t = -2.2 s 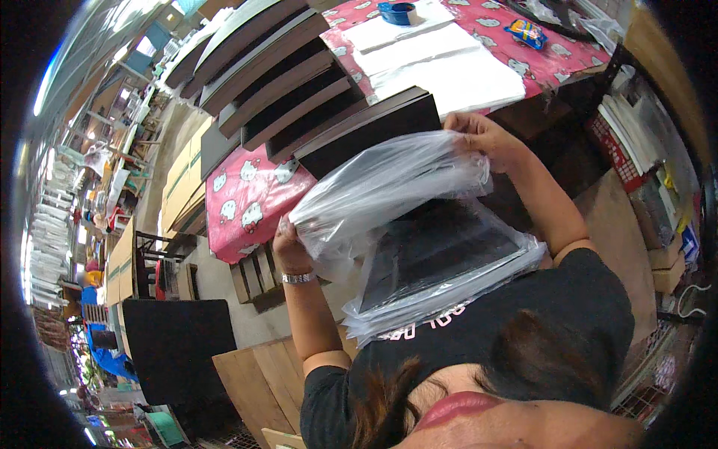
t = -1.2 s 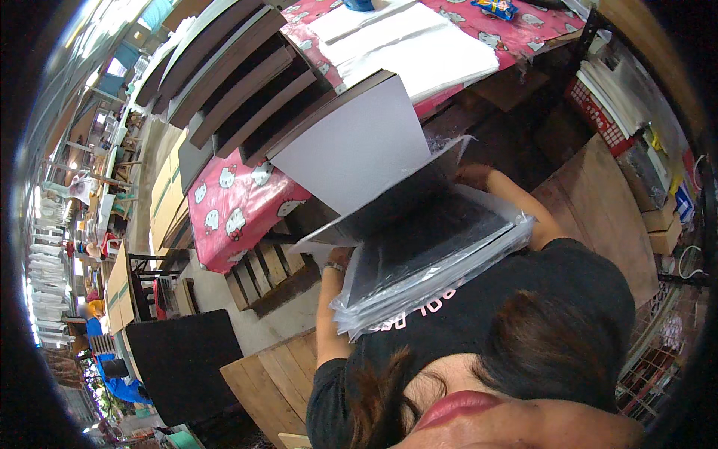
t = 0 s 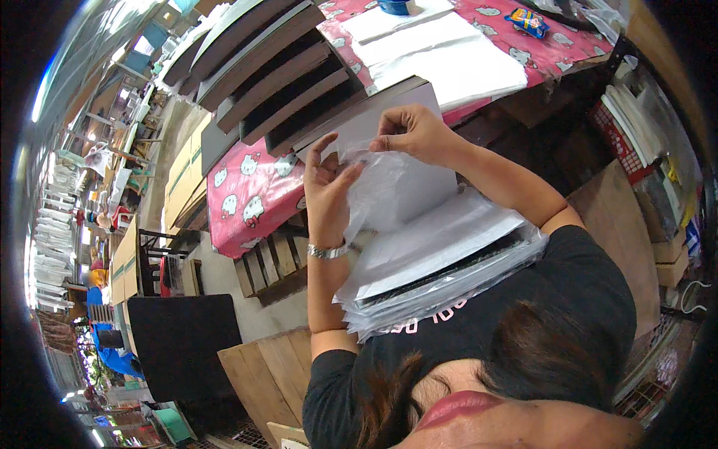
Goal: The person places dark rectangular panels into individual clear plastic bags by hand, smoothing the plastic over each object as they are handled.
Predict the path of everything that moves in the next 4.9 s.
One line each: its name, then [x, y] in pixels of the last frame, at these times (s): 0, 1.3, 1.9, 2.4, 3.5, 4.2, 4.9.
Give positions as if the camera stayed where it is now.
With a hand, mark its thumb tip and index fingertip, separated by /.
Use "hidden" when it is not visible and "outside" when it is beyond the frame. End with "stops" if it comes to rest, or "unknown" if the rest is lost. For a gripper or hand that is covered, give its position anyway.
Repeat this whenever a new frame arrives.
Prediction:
black and white panel: [409, 174] [409, 174] [397, 170] [410, 184] [430, 232] [435, 237] [435, 237]
clear plastic bag: [379, 191] [425, 171] [384, 150] [401, 175] [430, 232] [435, 237] [435, 237]
clear plastic bag: hidden hidden hidden hidden [428, 59] [386, 177] [379, 165]
left hand: [360, 168]/[340, 139] [388, 254]/[387, 243] [296, 193]/[298, 171] [319, 212]/[326, 217] [396, 250]/[394, 240] [331, 155]/[330, 142] [349, 139]/[339, 140]
right hand: [376, 143]/[381, 144] [463, 96]/[447, 103] [452, 118]/[429, 85] [464, 129]/[454, 123] [438, 32]/[435, 26] [373, 126]/[393, 129] [375, 116]/[381, 119]

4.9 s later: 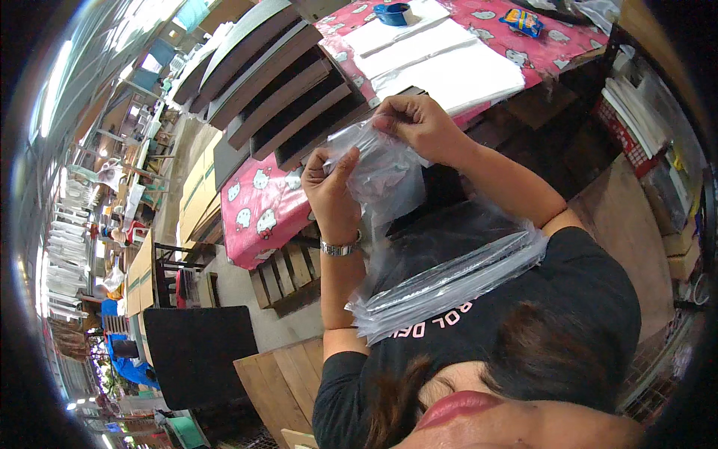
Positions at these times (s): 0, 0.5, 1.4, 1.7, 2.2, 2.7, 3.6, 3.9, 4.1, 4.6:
black and white panel: [393, 157] [393, 157] [393, 157] [393, 157] [393, 157] [393, 157] [392, 169] [394, 167] [410, 196] [411, 206]
clear plastic bag: [381, 174] [390, 173] [389, 203] [372, 245] [384, 228] [446, 193] [386, 173] [396, 182] [405, 200] [402, 206]
clear plastic bag: hidden hidden hidden hidden hidden [378, 215] [387, 230] [378, 242] [349, 284] [343, 281]
left hand: [352, 151]/[343, 152] [346, 136]/[337, 143] [415, 219]/[407, 203] [312, 222]/[331, 218] [311, 249]/[330, 236] [406, 261]/[410, 251] [324, 209]/[298, 180] [333, 224]/[313, 200] [337, 232]/[339, 240] [341, 231]/[349, 223]
right hand: [375, 128]/[381, 130] [369, 105]/[369, 108] [350, 145]/[367, 152] [434, 257]/[427, 251] [451, 171]/[449, 170] [460, 111]/[453, 108] [454, 132]/[429, 107] [460, 140]/[440, 118] [461, 152]/[453, 146] [477, 154]/[461, 150]

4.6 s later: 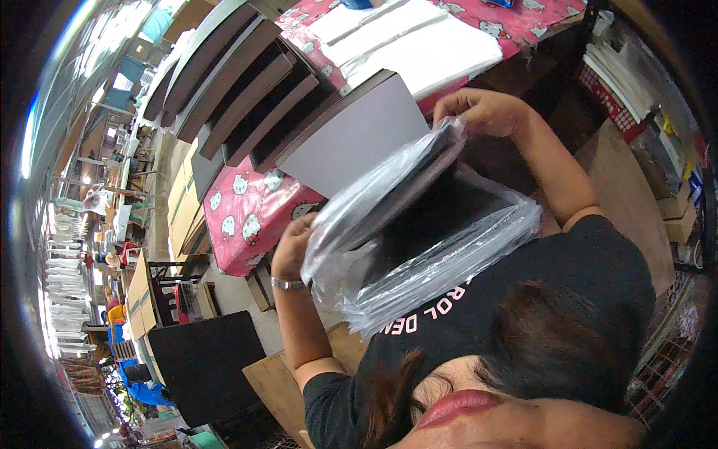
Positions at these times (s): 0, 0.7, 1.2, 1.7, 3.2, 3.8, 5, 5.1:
black and white panel: [393, 196] [395, 207] [424, 235] stops
black and white panel: [353, 137] [353, 137] [353, 137] [353, 137] [353, 137] [353, 137] [388, 188] [408, 203]
clear plastic bag: [384, 196] [395, 207] [424, 235] stops
clear plastic bag: [334, 281] [328, 246] [322, 210] [331, 193] [374, 187] [374, 211] [388, 188] [408, 202]
left hand: [325, 229]/[332, 220] [340, 238]/[341, 227] [323, 207]/[297, 169] [319, 181]/[297, 152] [316, 241]/[340, 219] [309, 242]/[319, 222] [338, 226]/[342, 217] [357, 237]/[363, 235]
right hand: [458, 133]/[440, 130] [439, 160]/[427, 168] [339, 180]/[304, 149] [325, 148]/[332, 147] [412, 59]/[404, 58] [438, 163]/[426, 161] [454, 141]/[441, 138] [457, 164]/[446, 160]

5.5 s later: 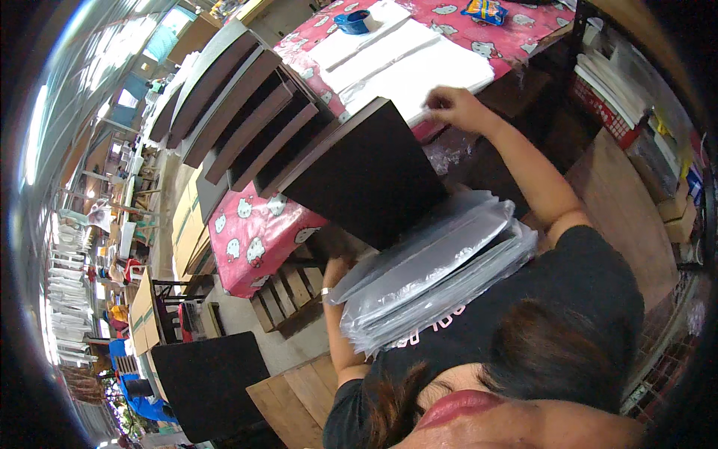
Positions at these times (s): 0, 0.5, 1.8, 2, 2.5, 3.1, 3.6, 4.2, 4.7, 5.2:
clear plastic bag: hidden [399, 78] [357, 208] [361, 207] [367, 201] [364, 206] [360, 199] [361, 198] [341, 187] [347, 191]
left hand: [358, 258]/[363, 252] [385, 243]/[378, 223] [317, 190]/[312, 179] [334, 179]/[330, 176] [329, 172]/[324, 183] [333, 178]/[330, 176] [324, 164]/[315, 179] [316, 168]/[301, 183] [307, 172]/[309, 173] [318, 172]/[302, 171]
right hand: [429, 115]/[426, 107] [389, 44]/[391, 44] [353, 166]/[353, 156] [347, 167]/[345, 160] [338, 141]/[347, 141] [346, 154]/[352, 149] [340, 128]/[346, 130] [333, 131]/[344, 138] [314, 117]/[318, 121] [317, 113]/[315, 114]

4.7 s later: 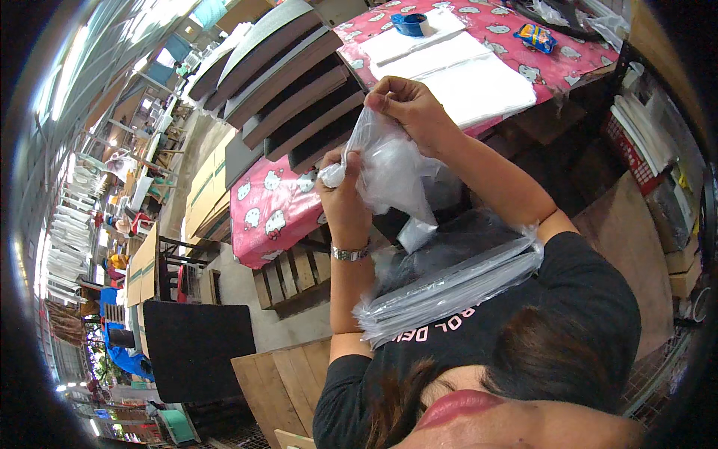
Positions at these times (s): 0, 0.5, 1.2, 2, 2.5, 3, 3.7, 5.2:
black and white panel: [404, 166] [404, 166] [404, 166] [404, 166] [409, 182] [418, 213] [446, 253] [446, 253]
clear plastic bag: [390, 168] [394, 173] [374, 263] [440, 198] [392, 170] [416, 210] [446, 253] [446, 253]
clear plastic bag: hidden hidden hidden hidden hidden hidden [357, 241] [380, 201]
left hand: [353, 152]/[354, 153] [363, 153]/[347, 150] [314, 277]/[339, 257] [388, 276]/[391, 264] [321, 193]/[308, 173] [368, 239]/[370, 241] [330, 212]/[330, 208] [355, 166]/[350, 159]
right hand: [370, 101]/[373, 106] [374, 98]/[370, 99] [472, 231]/[456, 231] [492, 132]/[468, 118] [460, 141]/[448, 123] [481, 195]/[475, 196] [448, 229]/[431, 215] [358, 129]/[357, 133]

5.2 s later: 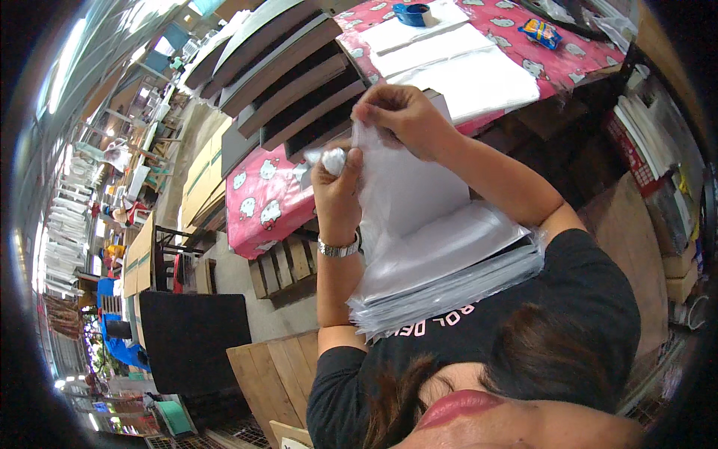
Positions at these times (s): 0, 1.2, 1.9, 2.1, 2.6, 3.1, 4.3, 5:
black and white panel: [404, 177] [404, 177] [408, 165] [422, 178] [426, 217] [434, 250] [454, 238] [454, 238]
clear plastic bag: [381, 191] [391, 233] [387, 140] [412, 172] [424, 217] [433, 251] [454, 238] [454, 238]
clear plastic bag: hidden hidden [352, 226] [365, 252] [367, 241] [369, 230] [402, 184] [386, 225]
left hand: [357, 154]/[353, 147] [291, 238]/[318, 218] [323, 175]/[302, 155] [339, 209]/[325, 179] [380, 231]/[381, 230] [366, 221]/[374, 210] [379, 153]/[372, 147] [330, 199]/[342, 191]
right hand: [362, 116]/[361, 121] [463, 190]/[453, 184] [456, 114]/[436, 88] [477, 145]/[463, 129] [479, 193]/[472, 189] [455, 238]/[451, 228] [386, 121]/[384, 125] [435, 227]/[436, 229]

